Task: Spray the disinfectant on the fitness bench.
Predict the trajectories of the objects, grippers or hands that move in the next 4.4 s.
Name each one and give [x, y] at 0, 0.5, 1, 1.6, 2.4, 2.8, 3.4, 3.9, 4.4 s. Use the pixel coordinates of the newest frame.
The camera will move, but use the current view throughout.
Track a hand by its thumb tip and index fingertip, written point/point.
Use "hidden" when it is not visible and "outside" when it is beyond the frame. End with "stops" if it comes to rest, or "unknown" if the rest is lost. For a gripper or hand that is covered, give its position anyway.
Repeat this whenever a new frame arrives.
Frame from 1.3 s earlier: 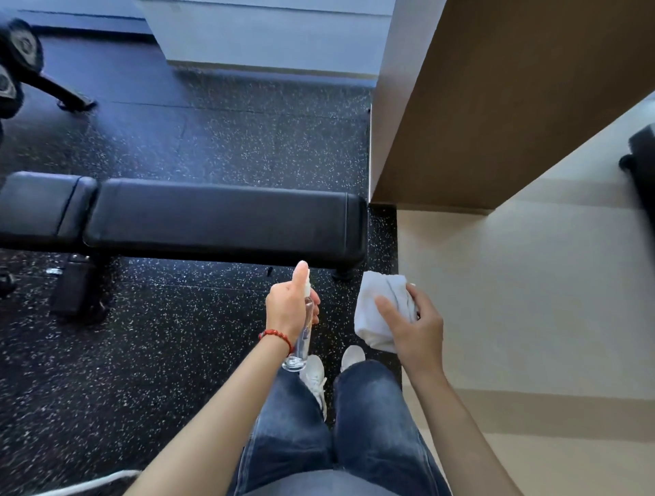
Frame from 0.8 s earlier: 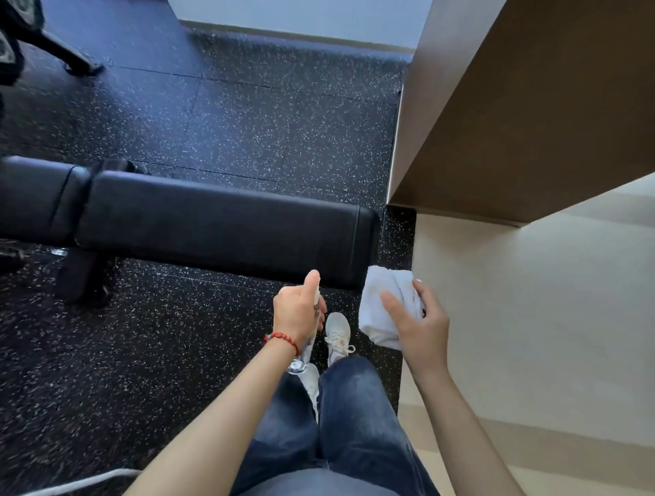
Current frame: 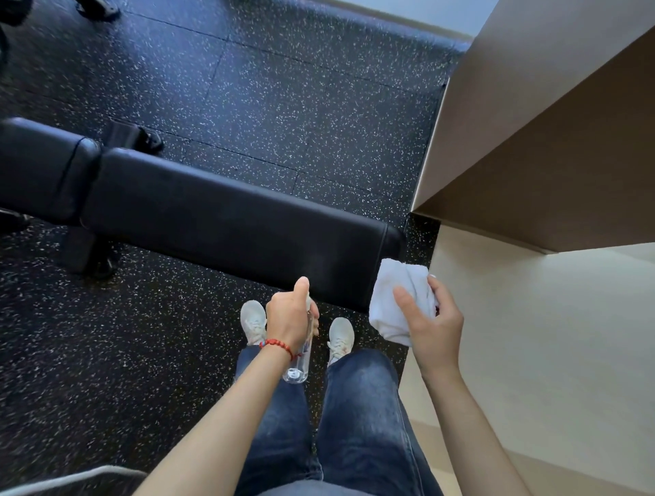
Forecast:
small clear spray bottle: [304, 346] [174, 313] [89, 300] [29, 248] outside outside outside outside outside
folded white cloth: [400, 300] [264, 269] [159, 242] [89, 173] outside outside outside outside outside
left hand: [305, 279]/[320, 318] [182, 257]/[199, 292] [89, 248]/[113, 277] [3, 199]/[51, 229] outside outside outside outside outside
right hand: [397, 288]/[412, 272] [258, 258]/[279, 246] [159, 233]/[163, 217] [80, 165]/[90, 143] outside outside outside outside outside

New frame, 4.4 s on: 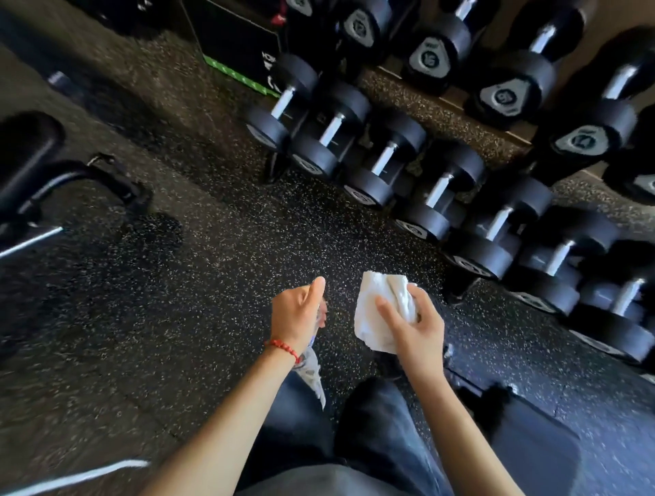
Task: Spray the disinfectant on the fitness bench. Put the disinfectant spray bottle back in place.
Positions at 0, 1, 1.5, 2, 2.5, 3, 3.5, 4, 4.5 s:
small clear spray bottle: [312, 331] [148, 131] [51, 43] outside outside outside outside outside outside
folded white cloth: [383, 310] [194, 77] outside outside outside outside outside outside outside
left hand: [321, 278]/[325, 316] [126, 89]/[147, 113] [32, 4]/[50, 26] outside outside outside outside outside outside
right hand: [378, 298]/[392, 287] [180, 65]/[196, 64] outside outside outside outside outside outside outside

